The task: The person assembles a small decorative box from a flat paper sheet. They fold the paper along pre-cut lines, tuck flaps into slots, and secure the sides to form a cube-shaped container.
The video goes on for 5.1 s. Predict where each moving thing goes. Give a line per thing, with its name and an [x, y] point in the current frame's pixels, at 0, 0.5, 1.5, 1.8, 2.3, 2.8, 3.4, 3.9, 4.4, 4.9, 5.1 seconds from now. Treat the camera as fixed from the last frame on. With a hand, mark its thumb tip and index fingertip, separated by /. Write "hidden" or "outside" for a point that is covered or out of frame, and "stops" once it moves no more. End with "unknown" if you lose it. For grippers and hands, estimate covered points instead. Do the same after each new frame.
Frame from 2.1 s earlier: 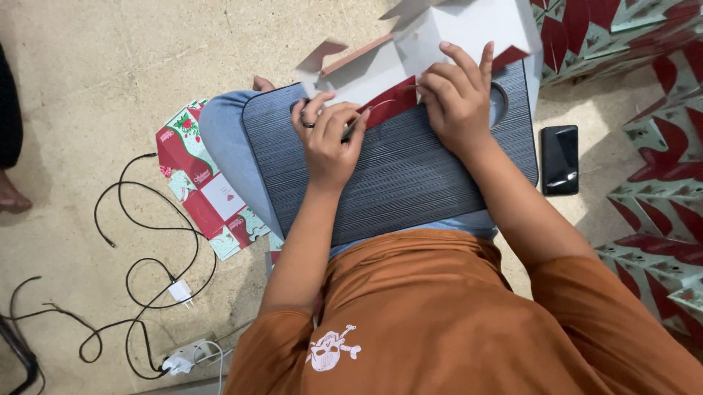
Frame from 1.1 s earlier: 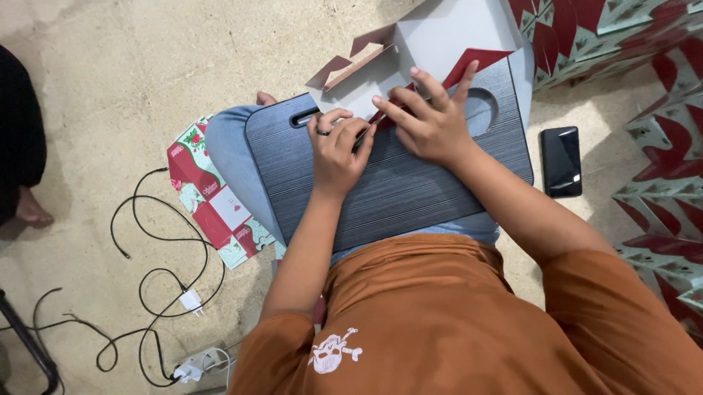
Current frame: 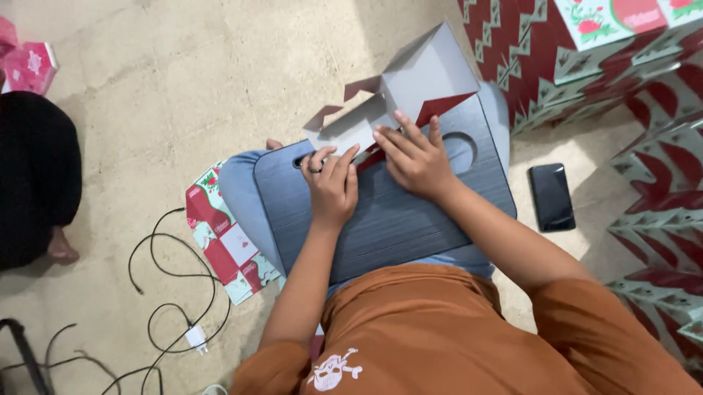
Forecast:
red and mint floral paper box: [387, 101] [382, 106] [374, 176] [383, 178] [376, 166] [367, 157] [341, 139] [346, 142] [353, 156] [328, 173] [330, 177]
left hand: [351, 165]/[358, 147] [361, 162]/[362, 151] [329, 197]/[325, 136] [359, 171]/[349, 144] [355, 182]/[341, 147] [360, 204]/[365, 189] [312, 158]/[302, 135] [325, 170]/[296, 153] [420, 238]/[416, 226] [373, 157]/[368, 148] [381, 207]/[369, 183]
right hand: [387, 149]/[372, 133] [385, 165]/[368, 155] [418, 177]/[415, 179] [449, 149]/[452, 126] [403, 136]/[394, 132] [382, 125]/[402, 143] [379, 89]/[377, 81] [370, 162]/[375, 159] [383, 191]/[375, 180] [382, 185]/[381, 181] [384, 183]/[384, 179]

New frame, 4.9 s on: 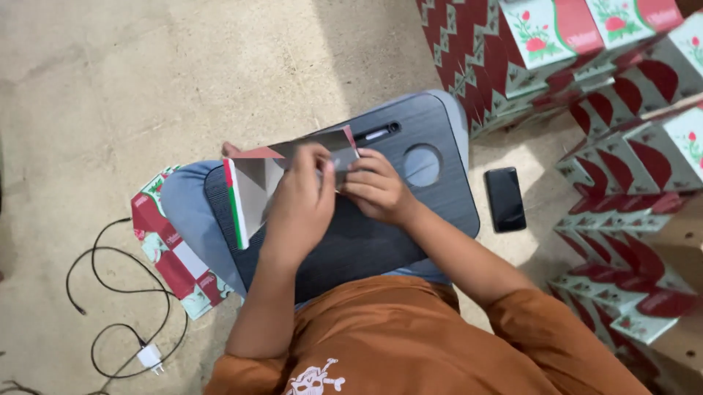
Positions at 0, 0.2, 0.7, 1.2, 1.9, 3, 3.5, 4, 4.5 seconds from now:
red and mint floral paper box: [283, 181] [287, 183] [283, 176] [273, 198] [268, 204] [257, 169] [264, 161] [268, 155] [280, 146]
left hand: [331, 164]/[326, 153] [343, 214]/[330, 189] [306, 195]/[310, 176] [303, 218]/[303, 176] [310, 254]/[301, 234] [276, 191]/[275, 198] [295, 186]/[304, 196] [321, 202]/[324, 164] [329, 210]/[311, 174]
right hand: [343, 191]/[342, 188] [345, 189]/[345, 185] [334, 176]/[340, 174] [330, 190]/[335, 188] [314, 202]/[316, 198] [315, 188]/[303, 184] [315, 188]/[314, 179] [318, 172]/[326, 169] [329, 182]/[318, 168]

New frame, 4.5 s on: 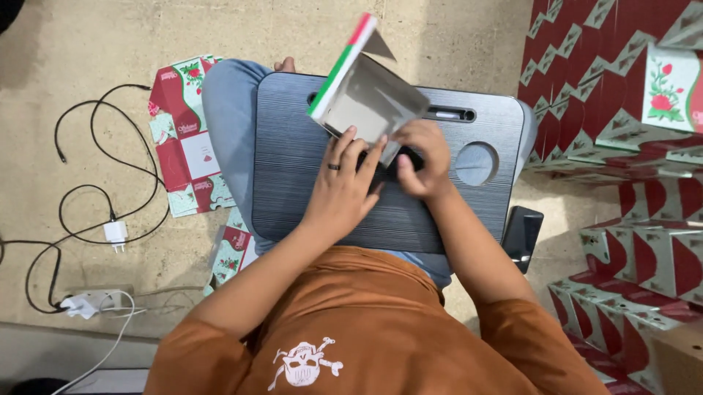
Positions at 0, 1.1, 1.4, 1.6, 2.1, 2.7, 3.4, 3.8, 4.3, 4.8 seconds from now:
red and mint floral paper box: [368, 97] [403, 106] [419, 72] [383, 96] [419, 138] [419, 158] [427, 134] [422, 136] [420, 151] [415, 165]
left hand: [378, 183]/[383, 140] [364, 122]/[363, 102] [377, 153]/[344, 67] [358, 135]/[334, 76] [325, 138]/[318, 74] [405, 82]/[401, 98] [426, 98]/[406, 113] [405, 95]/[387, 110] [410, 86]/[400, 107] [420, 93]/[403, 112]
right hand: [401, 157]/[396, 138] [449, 61]/[451, 49] [447, 78]/[455, 75] [418, 92]/[435, 52] [457, 102]/[466, 67] [469, 127]/[463, 122] [467, 104]/[470, 126] [464, 114]/[467, 136] [459, 111]/[461, 128] [465, 102]/[466, 117]

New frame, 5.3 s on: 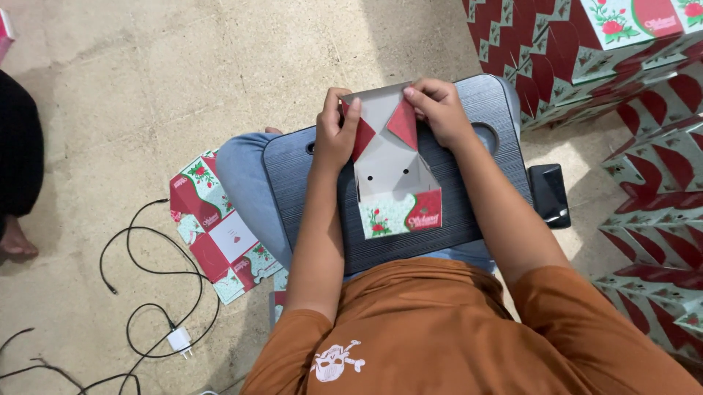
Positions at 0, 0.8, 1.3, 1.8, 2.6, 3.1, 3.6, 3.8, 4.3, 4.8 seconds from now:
red and mint floral paper box: [388, 167] [403, 165] [406, 158] [415, 161] [412, 149] [412, 160] [402, 160] [401, 166] [405, 154] [408, 125]
left hand: [352, 100]/[353, 102] [353, 95]/[359, 113] [366, 96]/[369, 110] [384, 105]/[363, 117] [379, 98]/[365, 114] [370, 95]/[367, 112] [364, 95]/[363, 115] [363, 100]/[361, 117] [349, 96]/[354, 94] [378, 116]/[352, 73]
right hand: [406, 88]/[408, 99] [405, 86]/[393, 78] [391, 99]/[395, 97] [384, 97]/[415, 97] [414, 89]/[422, 90] [408, 88]/[413, 91] [408, 76]/[399, 88] [412, 81]/[407, 95] [402, 133]/[411, 71] [429, 89]/[423, 61]

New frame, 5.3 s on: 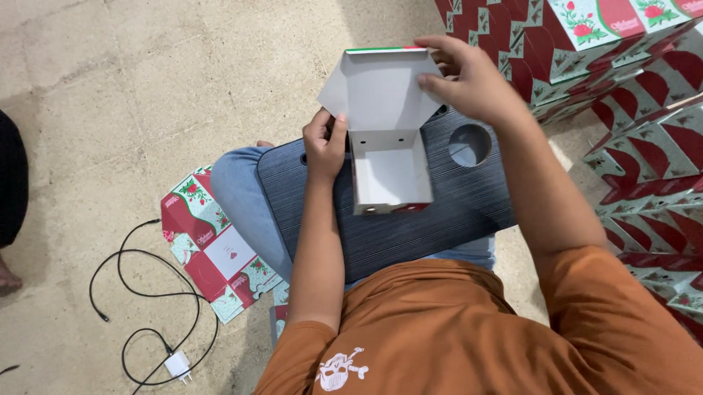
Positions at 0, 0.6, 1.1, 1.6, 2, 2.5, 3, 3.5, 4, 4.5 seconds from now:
red and mint floral paper box: [384, 132] [373, 127] [411, 34] [365, 74] [359, 80] [364, 84] [359, 88] [385, 93] [356, 95] [374, 94]
left hand: [341, 115]/[334, 135] [323, 105]/[331, 120] [314, 129]/[307, 73] [372, 126]/[297, 79] [364, 124]/[303, 72] [363, 129]/[310, 75] [364, 127]/[305, 77] [401, 141]/[328, 75] [392, 135]/[289, 85] [396, 133]/[315, 95]
right hand: [421, 80]/[414, 43] [415, 100]/[396, 84] [429, 66]/[436, 49] [408, 96]/[408, 66] [382, 111]/[405, 49] [388, 109]/[404, 47] [390, 111]/[385, 61] [399, 99]/[387, 69] [398, 111]/[390, 65] [399, 76]/[401, 57]

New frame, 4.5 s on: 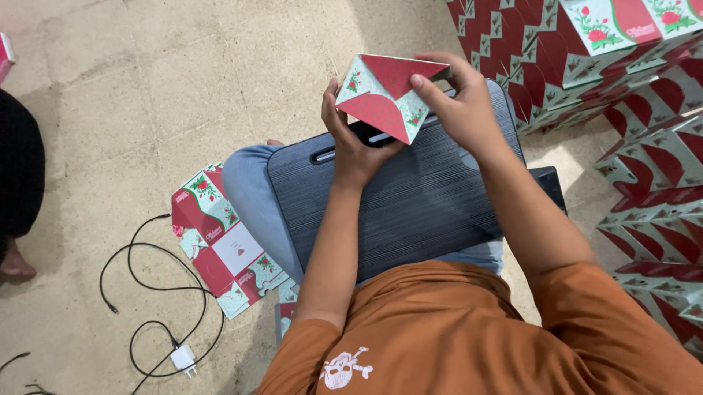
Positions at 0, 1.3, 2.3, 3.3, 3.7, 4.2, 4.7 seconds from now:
red and mint floral paper box: [388, 97] [386, 102] [376, 99] [390, 109] [388, 108] [392, 110] [397, 112]
left hand: [407, 136]/[329, 96] [410, 135]/[344, 103] [400, 128]/[328, 100] [402, 165]/[342, 92] [402, 164]/[344, 92] [395, 164]/[351, 98] [405, 168]/[364, 96]
right hand: [413, 79]/[416, 59] [400, 104]/[405, 119] [428, 95]/[427, 86] [442, 93]/[412, 94] [423, 103]/[402, 102] [443, 97]/[420, 100] [424, 103]/[414, 103]

